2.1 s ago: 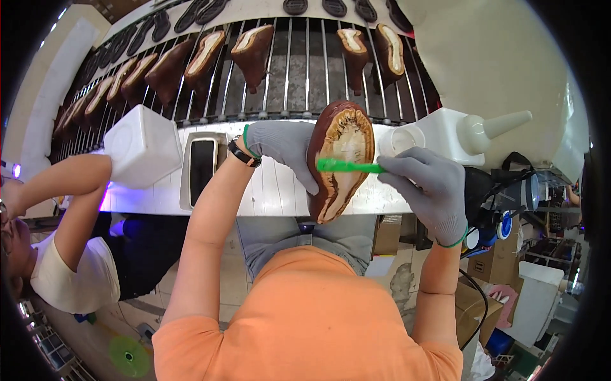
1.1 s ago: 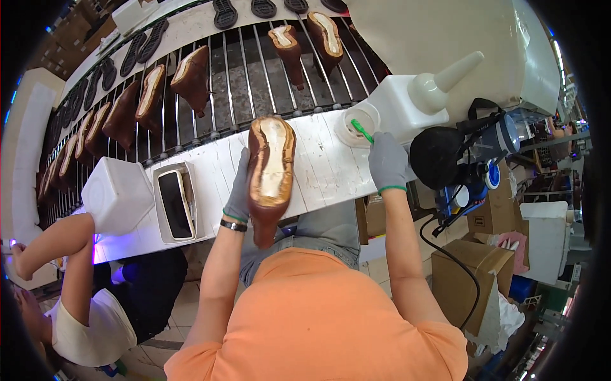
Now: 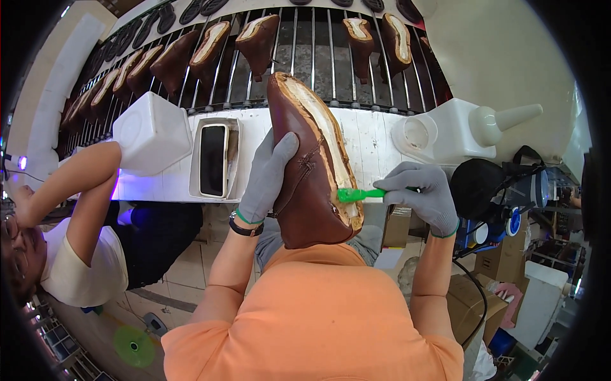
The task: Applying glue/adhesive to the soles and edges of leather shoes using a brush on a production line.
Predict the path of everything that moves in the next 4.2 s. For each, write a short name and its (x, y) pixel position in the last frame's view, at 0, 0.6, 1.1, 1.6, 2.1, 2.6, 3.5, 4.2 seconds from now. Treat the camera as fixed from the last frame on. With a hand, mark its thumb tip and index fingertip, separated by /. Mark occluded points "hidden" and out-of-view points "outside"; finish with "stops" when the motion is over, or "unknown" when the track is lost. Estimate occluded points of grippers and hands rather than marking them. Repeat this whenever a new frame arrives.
brown leather ankle boot: (313, 167) (322, 171) (326, 169) (325, 166) (315, 164) (307, 161) (321, 204) (321, 213)
green glue brush: (376, 193) (365, 144) (358, 118) (351, 93) (364, 143) (369, 191) (362, 185) (344, 159)
left hand: (291, 134)/(298, 123) (311, 149)/(309, 131) (327, 161)/(307, 130) (326, 157)/(311, 129) (299, 138)/(303, 124) (286, 129)/(296, 122) (337, 158)/(355, 161) (361, 238)/(365, 218)
right hand: (384, 203)/(379, 184) (376, 157)/(371, 144) (371, 129)/(366, 117) (367, 101)/(360, 92) (379, 150)/(372, 139) (385, 194)/(375, 180) (378, 186)/(360, 172) (359, 159)/(347, 148)

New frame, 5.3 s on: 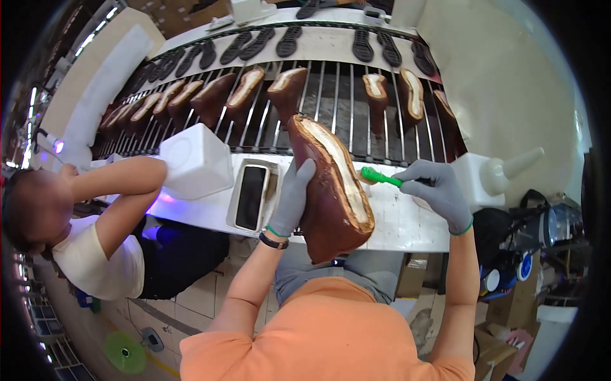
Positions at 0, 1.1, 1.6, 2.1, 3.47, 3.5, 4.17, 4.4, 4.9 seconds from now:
brown leather ankle boot: (329, 190) (331, 209) (336, 241) (337, 248) (320, 210) (319, 210) (345, 174) (335, 123) (318, 99)
green glue brush: (393, 181) (380, 220) (376, 225) (390, 217) (437, 199) (439, 205) (435, 220) stops
left hand: (309, 161)/(313, 150) (321, 167)/(335, 170) (356, 214)/(364, 202) (376, 259)/(379, 229) (325, 213)/(315, 190) (327, 213)/(317, 188) (318, 184)/(318, 169) (308, 210)/(304, 194) (325, 228)/(325, 217)
right hand: (401, 185)/(395, 177) (393, 220)/(387, 210) (389, 223)/(378, 213) (402, 210)/(389, 201) (426, 213)/(426, 208) (434, 217)/(435, 213) (353, 206)/(353, 188) (336, 147)/(343, 138) (305, 131)/(328, 118)

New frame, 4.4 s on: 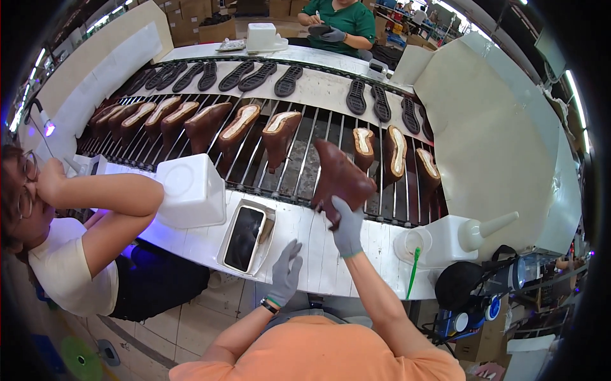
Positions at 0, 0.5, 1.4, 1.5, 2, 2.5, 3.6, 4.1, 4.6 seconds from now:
brown leather ankle boot: (340, 181) (317, 148) (310, 150) stops
left hand: (300, 257)/(296, 241) (314, 275)/(315, 265) (358, 263)/(355, 265) (357, 275)/(353, 266) (353, 286)/(347, 274) (340, 288)/(333, 294) (336, 301)/(328, 302) stops
right hand: (335, 202)/(340, 193) (298, 177)/(321, 167) (344, 260)/(346, 241) (341, 266)/(346, 247) (334, 289)/(346, 266) (315, 304)/(328, 280) (310, 311)/(320, 286) unknown

